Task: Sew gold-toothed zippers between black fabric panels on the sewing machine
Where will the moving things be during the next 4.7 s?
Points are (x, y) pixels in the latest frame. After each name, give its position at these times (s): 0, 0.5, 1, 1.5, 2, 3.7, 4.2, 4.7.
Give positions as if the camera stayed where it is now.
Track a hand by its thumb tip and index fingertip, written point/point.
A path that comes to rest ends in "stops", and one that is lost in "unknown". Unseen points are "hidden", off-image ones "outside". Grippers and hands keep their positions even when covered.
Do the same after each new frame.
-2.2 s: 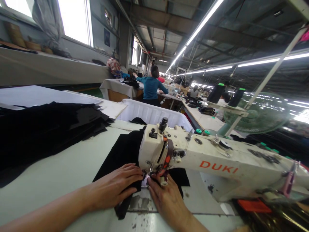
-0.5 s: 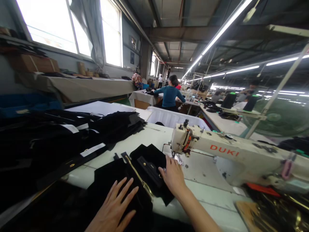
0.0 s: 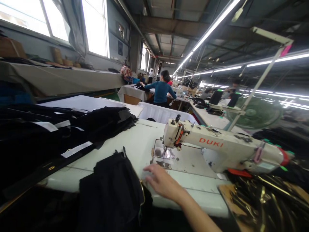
black fabric panel assembly with sewn gold zipper: (124, 182) (122, 195) (142, 205) (145, 213) (151, 207) (155, 199) (153, 191) (147, 213)
right hand: (147, 176)/(142, 169) (148, 187)/(149, 191) (160, 195)/(160, 202) (155, 193)/(150, 192) (161, 202)/(167, 202) (172, 187)/(172, 178) (163, 192)/(159, 195) (156, 208)/(155, 212)

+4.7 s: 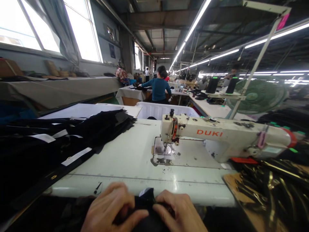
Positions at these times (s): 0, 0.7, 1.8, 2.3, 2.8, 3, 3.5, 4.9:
black fabric panel assembly with sewn gold zipper: (146, 213) (147, 227) (147, 228) (147, 227) (146, 227) (145, 227) (142, 228) outside
left hand: (147, 211)/(137, 206) (142, 203)/(139, 210) (143, 203)/(141, 210) (141, 204)/(139, 209) (142, 205)/(139, 211) (142, 203)/(140, 210) (142, 202)/(139, 209) (147, 214)/(150, 218)
right hand: (156, 206)/(156, 210) (156, 220)/(155, 215) (158, 221)/(156, 222) (156, 220)/(156, 218) (155, 222)/(156, 223) (156, 221)/(155, 224) (156, 225)/(155, 229) (156, 217)/(151, 221)

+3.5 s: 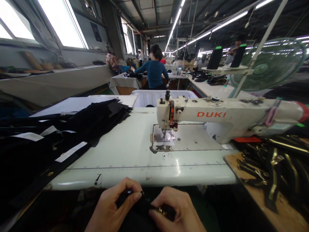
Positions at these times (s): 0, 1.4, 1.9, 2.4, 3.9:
black fabric panel assembly with sewn gold zipper: (141, 216) (138, 225) (129, 225) outside outside
left hand: (139, 192)/(137, 198) (145, 203)/(148, 207) unknown
right hand: (156, 212)/(155, 215) (153, 207)/(148, 211) (156, 208)/(150, 208) (137, 218)/(133, 216) (133, 226)/(136, 223)

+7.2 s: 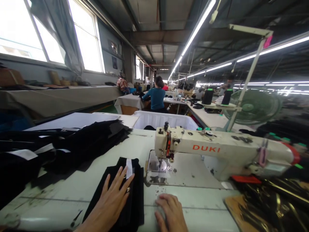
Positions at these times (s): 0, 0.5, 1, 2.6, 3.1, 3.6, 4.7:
black fabric panel with leather tab and white label: (120, 197) (120, 194) (108, 195) (129, 186) stops
gold-toothed black zipper: hidden hidden hidden hidden (261, 212) (175, 215) (166, 197)
left hand: (125, 192)/(134, 177) (125, 194)/(126, 179) (111, 197)/(109, 179) unknown
right hand: (160, 212)/(156, 204) (132, 195)/(137, 186) (113, 201)/(121, 186) outside/(307, 184) (249, 199)/(251, 194) (180, 218)/(168, 203) (163, 184)/(161, 176)

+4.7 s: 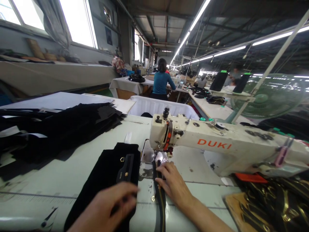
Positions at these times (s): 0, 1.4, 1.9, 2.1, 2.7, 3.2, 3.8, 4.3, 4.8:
black fabric panel with leather tab and white label: (110, 184) (135, 174) (136, 171) (135, 168) (136, 168) (136, 167) (129, 196) stops
gold-toothed black zipper: (160, 193) (158, 189) (158, 185) (157, 183) (158, 180) (158, 179) (158, 186) (164, 189) (157, 197)
left hand: (134, 179)/(138, 176) (149, 185)/(158, 166) (148, 185)/(159, 164) (147, 184)/(160, 163) (149, 177)/(160, 160) (148, 176)/(159, 160) outside/(157, 198) (136, 192)/(134, 200) (136, 221)/(153, 203)
right hand: (158, 179)/(156, 171) (158, 181)/(154, 171) (157, 180)/(155, 167) (156, 178)/(154, 167) (159, 172)/(156, 161) (162, 173)/(155, 162) (175, 205)/(163, 181) (177, 202)/(167, 196) (156, 231)/(148, 218)

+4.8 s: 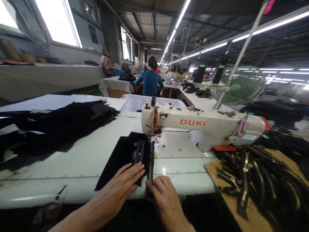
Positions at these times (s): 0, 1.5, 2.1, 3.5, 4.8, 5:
black fabric panel with leather tab and white label: (126, 161) (128, 150) (129, 147) (129, 147) (132, 132) (131, 132)
gold-toothed black zipper: (151, 168) (151, 155) (150, 158) (150, 157) (149, 141) (148, 141)
left hand: (135, 184)/(147, 170) (142, 171)/(153, 162) (141, 176)/(153, 153) (142, 180)/(152, 159) (144, 159)/(151, 143) (144, 159)/(150, 142)
right hand: (151, 190)/(144, 182) (152, 157)/(147, 152) (158, 148)/(154, 145) (155, 151)/(150, 147) stops

